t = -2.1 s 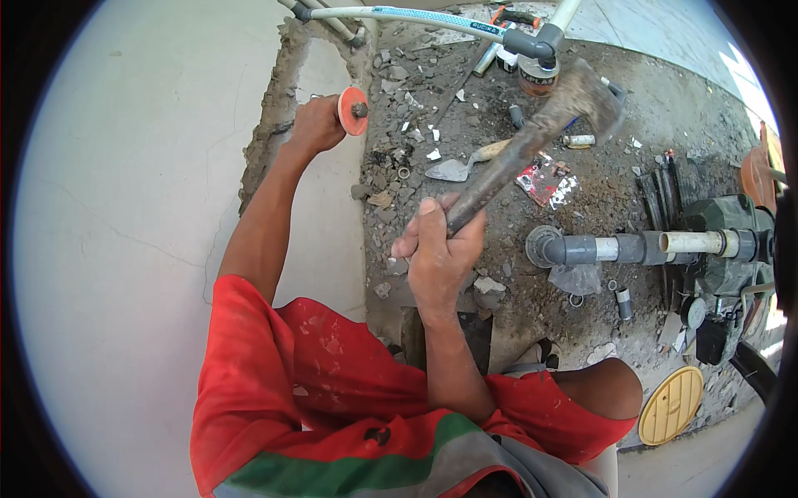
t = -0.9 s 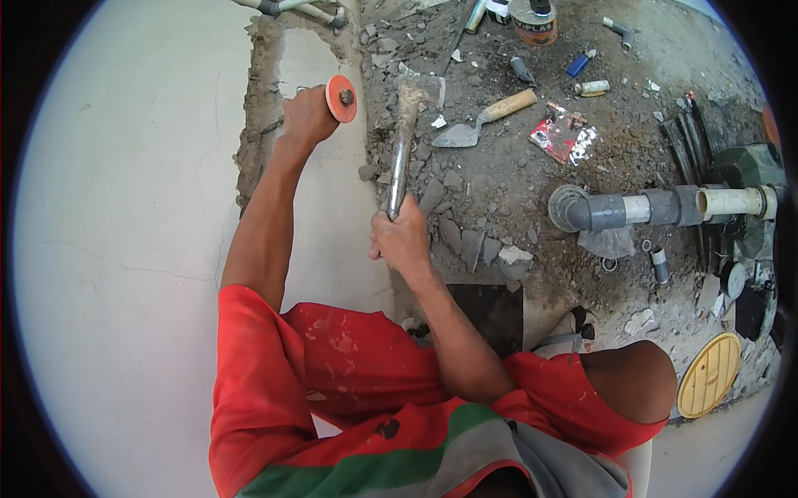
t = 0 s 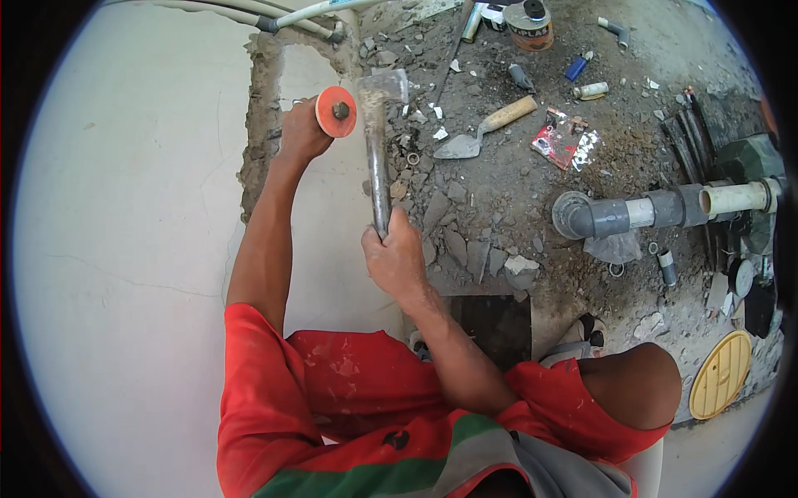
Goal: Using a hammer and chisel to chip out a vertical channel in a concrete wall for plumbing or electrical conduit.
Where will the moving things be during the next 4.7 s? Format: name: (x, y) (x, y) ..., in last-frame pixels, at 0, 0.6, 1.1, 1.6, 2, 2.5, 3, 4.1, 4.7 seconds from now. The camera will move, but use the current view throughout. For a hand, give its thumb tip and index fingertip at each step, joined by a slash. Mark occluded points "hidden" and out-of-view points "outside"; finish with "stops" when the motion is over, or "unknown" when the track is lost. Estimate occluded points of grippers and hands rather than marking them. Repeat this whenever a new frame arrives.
metal hatchet hammer: (377, 152) (370, 155) (456, 118) (400, 136) (401, 146) (505, 53) (453, 104) (436, 171) (551, 152)
chisel with orange hand guard: (322, 117) (324, 101) (320, 132) (298, 107) (338, 129) (261, 115) (330, 127) (335, 134) (309, 112)
left hand: (342, 111)/(331, 103) (341, 100)/(331, 94) (339, 128)/(328, 119) (316, 102)/(304, 101) (350, 123)/(338, 116) (288, 99)/(282, 94) (353, 127)/(342, 120) (350, 137)/(342, 130) (331, 106)/(320, 101)
right hand: (375, 219)/(387, 215) (379, 210)/(390, 213) (409, 186)/(422, 186) (365, 225)/(379, 223) (388, 221)/(403, 221) (377, 171)/(397, 164) (413, 177)/(426, 175) (400, 212)/(407, 212) (452, 173)/(465, 172)

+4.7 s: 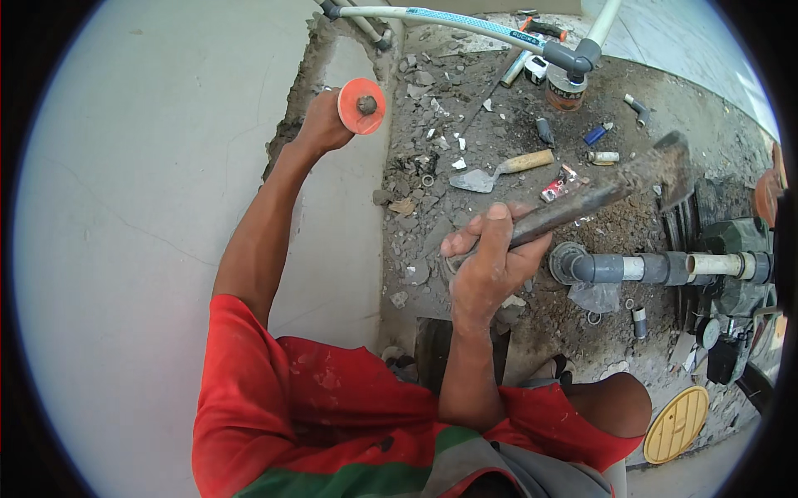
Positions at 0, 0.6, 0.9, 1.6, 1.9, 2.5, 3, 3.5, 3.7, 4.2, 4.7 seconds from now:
metal hatchet hammer: (576, 207) (385, 182) (493, 224) (496, 163) (562, 160) (347, 182) (537, 144) (488, 150) (524, 154) (408, 232) (393, 226)
chisel with orange hand guard: (347, 112) (352, 127) (363, 126) (380, 164) (350, 146) (355, 137) (313, 129) (382, 169) (355, 162) (357, 168) (345, 181)
left hand: (370, 113)/(359, 105) (374, 128)/(364, 118) (376, 130)/(366, 119) (397, 177)/(391, 164) (366, 147)/(364, 135) (352, 131)/(344, 118) (336, 125)/(327, 120) (401, 185)/(393, 166) (372, 164)/(367, 151) (366, 176)/(359, 166) (356, 189)/(350, 177)
right hand: (491, 205)/(499, 207) (385, 228)/(397, 226) (397, 226)/(409, 223) (442, 212)/(451, 211) (491, 200)/(501, 184) (377, 250)/(392, 242) (416, 220)/(433, 216) (439, 220)/(449, 226) (464, 212)/(475, 204) (395, 270)/(406, 264) (368, 275)/(382, 274)

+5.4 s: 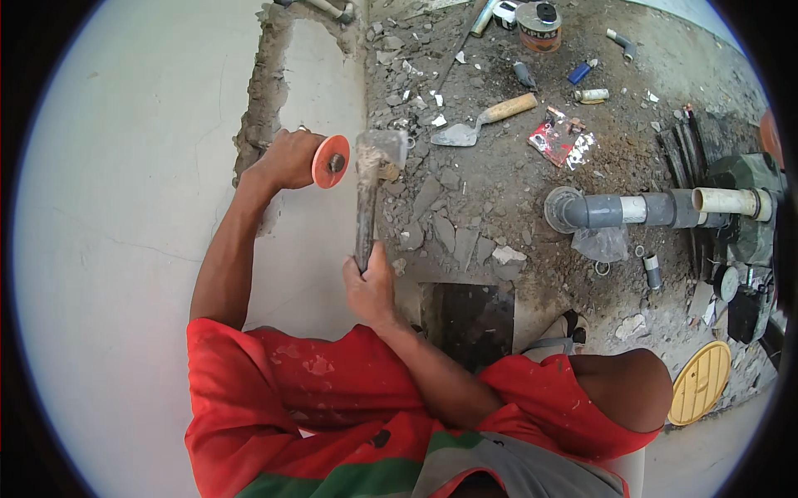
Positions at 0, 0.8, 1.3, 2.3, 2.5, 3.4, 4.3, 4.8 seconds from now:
metal hatchet hammer: (367, 202) (445, 168) (357, 201) (332, 232) (391, 207) (381, 175) (412, 152) (480, 139)
chisel with orange hand guard: (314, 158) (320, 177) (299, 150) (307, 177) (316, 179) (311, 146) (338, 169) (332, 118)
left hand: (326, 160)/(321, 148) (332, 185)/(326, 177) (317, 155)/(313, 145) (322, 182)/(322, 169) (336, 202)/(333, 199) (325, 147)/(318, 137) (345, 179)/(345, 171) (327, 111)/(336, 105)
right hand: (352, 256)/(365, 251) (398, 218)/(408, 225) (359, 260)/(376, 252) (355, 270)/(372, 266) (360, 264)/(374, 259) (363, 239)/(379, 235) (381, 216)/(397, 220) (433, 183)/(440, 197)

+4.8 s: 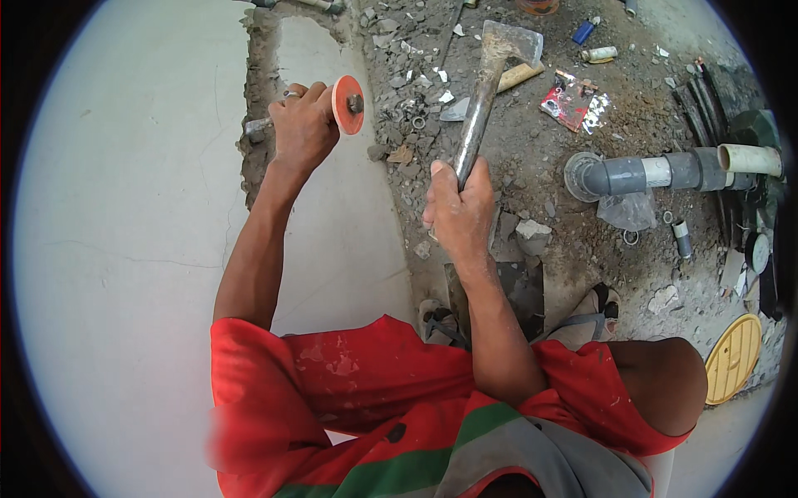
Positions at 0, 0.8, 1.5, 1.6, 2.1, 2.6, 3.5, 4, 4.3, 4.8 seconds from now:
metal hatchet hammer: (479, 110) (508, 152) (547, 139) (349, 133) (364, 97) (389, 96) (274, 161) (302, 112) (288, 130) (320, 101)
chisel with orange hand guard: (328, 111) (313, 87) (301, 84) (293, 86) (283, 92) (292, 84) (213, 314) (234, 299) (233, 280) (240, 274)
left hand: (322, 105)/(329, 97) (314, 84)/(320, 77) (303, 81)/(305, 78) (306, 83)/(308, 80) (296, 79)/(293, 74) (299, 78)/(301, 73) (196, 291)/(193, 295) (234, 274)/(228, 283) (235, 259)/(230, 271) (254, 254)/(245, 260)
right hand: (436, 162)/(446, 174) (421, 162)/(431, 163) (407, 155)/(428, 153) (367, 195)/(386, 187) (355, 183)/(376, 174) (369, 177)/(385, 167) (291, 155)/(287, 183) (294, 136)/(289, 163) (283, 154)/(287, 181) (295, 138)/(298, 162)

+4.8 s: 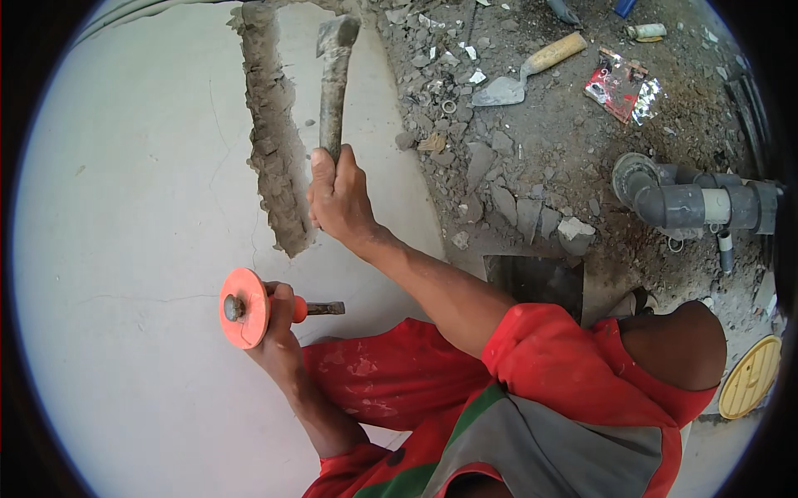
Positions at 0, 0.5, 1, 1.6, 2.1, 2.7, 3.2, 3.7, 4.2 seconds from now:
metal hatchet hammer: (332, 106) (293, 159) (293, 122) (276, 108) (266, 94) (273, 121) (300, 81) (312, 136) (392, 130)
chisel with orange hand guard: (272, 308) (280, 312) (283, 320) (284, 301) (282, 305) (289, 302) (292, 312) (264, 336) (264, 349)
left hand: (282, 286)/(275, 293) (290, 293)/(283, 300) (296, 300)/(287, 305) (304, 287)/(295, 290) (303, 289)/(294, 291) (310, 287)/(303, 293) (309, 290)/(305, 302) (265, 317)/(263, 321) (265, 328)/(262, 334)
right hand: (309, 152)/(318, 173) (298, 180)/(314, 203) (294, 137)/(303, 167) (275, 113)/(283, 139) (260, 115)/(269, 141) (268, 131)/(282, 153) (284, 118)/(301, 134) (308, 185)/(327, 199) (306, 210)/(325, 211)

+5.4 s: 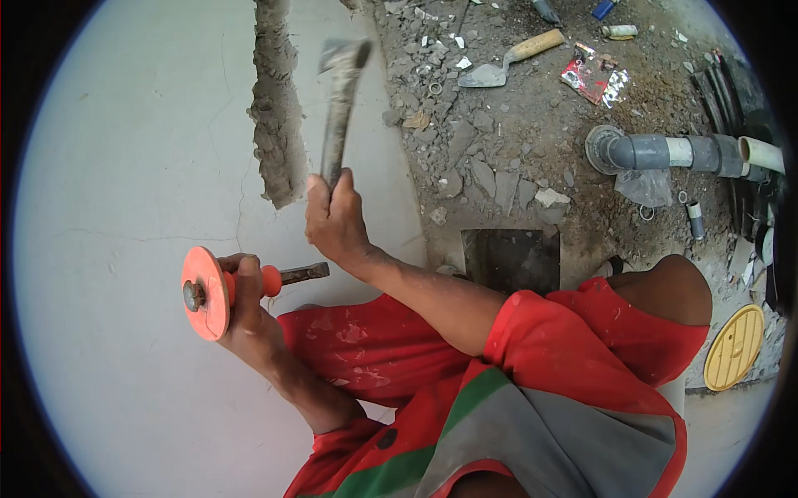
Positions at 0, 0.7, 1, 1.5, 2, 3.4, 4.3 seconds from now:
metal hatchet hammer: (337, 124) (364, 104) (340, 105) (290, 175) (307, 166) (320, 180) (315, 180)
chisel with orange hand guard: (241, 285) (228, 305) (233, 303) (226, 302) (222, 297) (214, 303) (231, 225)
left hand: (249, 262)/(242, 266) (222, 281)/(218, 296) (226, 276)/(221, 290) (220, 279)/(214, 291) (220, 274)/(208, 282) (204, 276)/(196, 284) (254, 207)/(240, 192)
right hand: (310, 176)/(319, 193) (309, 144)/(311, 166) (313, 142)/(316, 166) (299, 188)/(309, 203) (307, 189)/(319, 213) (332, 218)/(339, 228) (338, 211)/(357, 226)

